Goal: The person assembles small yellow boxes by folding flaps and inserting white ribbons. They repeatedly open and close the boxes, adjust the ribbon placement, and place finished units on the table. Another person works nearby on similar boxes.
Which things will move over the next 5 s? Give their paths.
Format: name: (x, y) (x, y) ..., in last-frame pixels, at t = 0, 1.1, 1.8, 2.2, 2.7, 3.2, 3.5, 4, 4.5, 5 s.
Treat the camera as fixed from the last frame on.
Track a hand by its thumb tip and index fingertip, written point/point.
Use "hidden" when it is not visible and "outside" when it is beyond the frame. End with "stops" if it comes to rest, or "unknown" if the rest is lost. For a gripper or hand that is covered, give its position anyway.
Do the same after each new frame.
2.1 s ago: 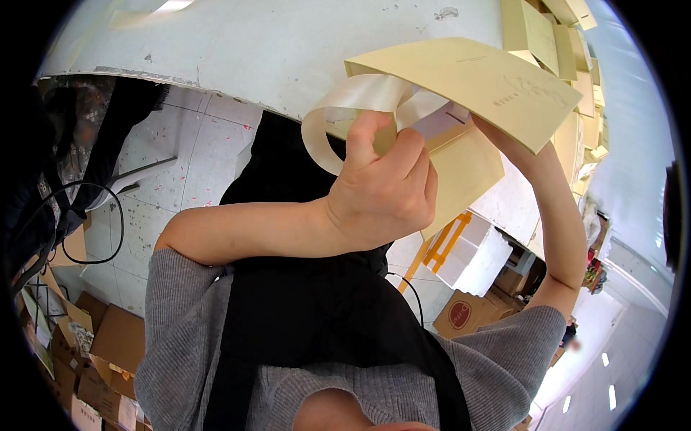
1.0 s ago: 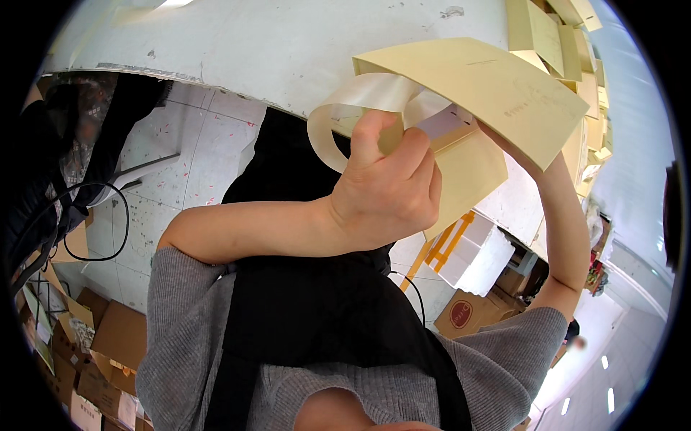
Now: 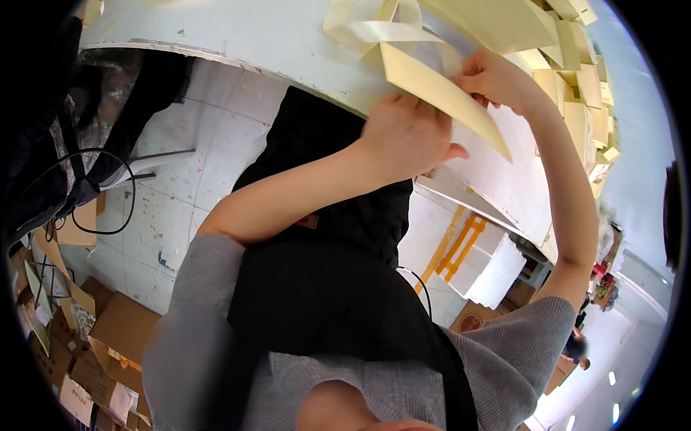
yellow flap-lid box: (448, 59) (448, 29) (453, 37) (445, 34) (447, 31) (450, 36) (482, 19) (450, 24) (475, 44) (470, 43)
white satin ribbon: (389, 32) (450, 21) (454, 16) outside outside outside outside outside (404, 133) (404, 143)
left hand: (452, 130)/(442, 116) outside outside outside outside outside (452, 0)/outside (335, 30)/(370, 14) (375, 111)/(383, 104) (381, 114)/(389, 106)
right hand: (448, 87)/(466, 96) (456, 27)/(458, 38) (472, 37)/(468, 45) (477, 43)/(478, 53) (488, 46)/(487, 58) (493, 56)/(498, 65) (500, 27)/(479, 46) (434, 1)/(437, 16) (432, 65)/(431, 65) (428, 71)/(429, 75)

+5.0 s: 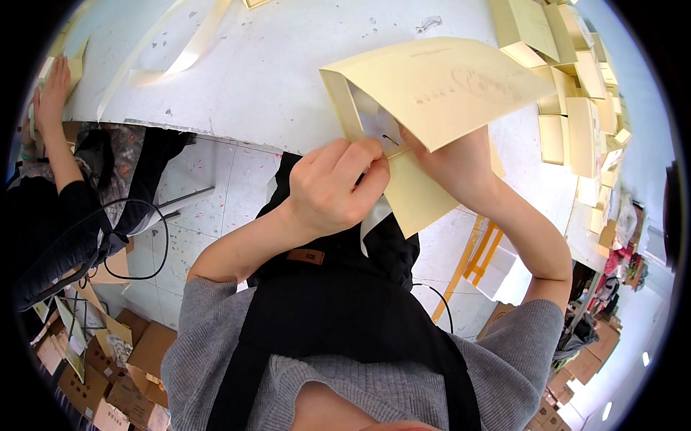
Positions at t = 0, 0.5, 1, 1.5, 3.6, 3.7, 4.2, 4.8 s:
yellow flap-lid box: (416, 124) (417, 94) (435, 99) (434, 95) outside stops
white satin ribbon: (375, 219) (378, 81) (399, 75) (398, 77) (218, 2) stops
yellow flap-lid box: (525, 32) (525, 32) (525, 32) (525, 32) (462, 59) (458, 63) (387, 92) (393, 101)
left hand: (366, 168)/(371, 162) (386, 145)/(359, 148) (392, 141)/(379, 138) (380, 150)/(373, 149) (404, 110)/(384, 38) (433, 95)/(425, 35) (335, 34)/(328, 22) (341, 87)/(334, 68)
right hand: (405, 116)/(407, 119) (388, 108)/(388, 98) (401, 112)/(402, 108) (409, 122)/(420, 112) (492, 74)/(490, 31) (501, 94)/(485, 28) (415, 169)/(431, 124) (418, 154)/(428, 130)

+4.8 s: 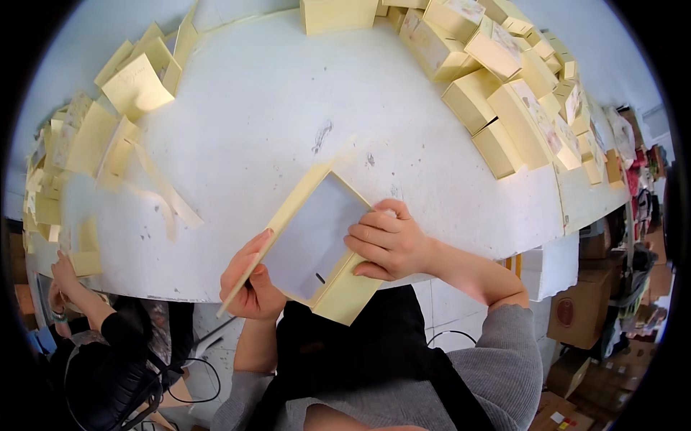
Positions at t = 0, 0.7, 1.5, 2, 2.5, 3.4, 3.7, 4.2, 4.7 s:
yellow flap-lid box: (313, 237) (306, 233) (306, 230) (313, 223) (289, 173) (273, 169) (272, 166) (251, 42) (247, 12)
left hand: (259, 264)/(252, 248) (252, 244)/(249, 232) (221, 233)/(220, 216) (262, 219)/(262, 221) (231, 198)/(222, 189) (335, 247)/(289, 208) (305, 230)/(284, 206) (225, 93)/(224, 60) (323, 25)/(314, 3)
right hand: (355, 265)/(355, 241) (359, 264)/(353, 239) (342, 269)/(344, 240) (369, 274)/(350, 235) (370, 180)/(357, 147) (378, 162)/(365, 147) (374, 159)/(360, 141) (376, 178)/(368, 161) (372, 198)/(370, 168)

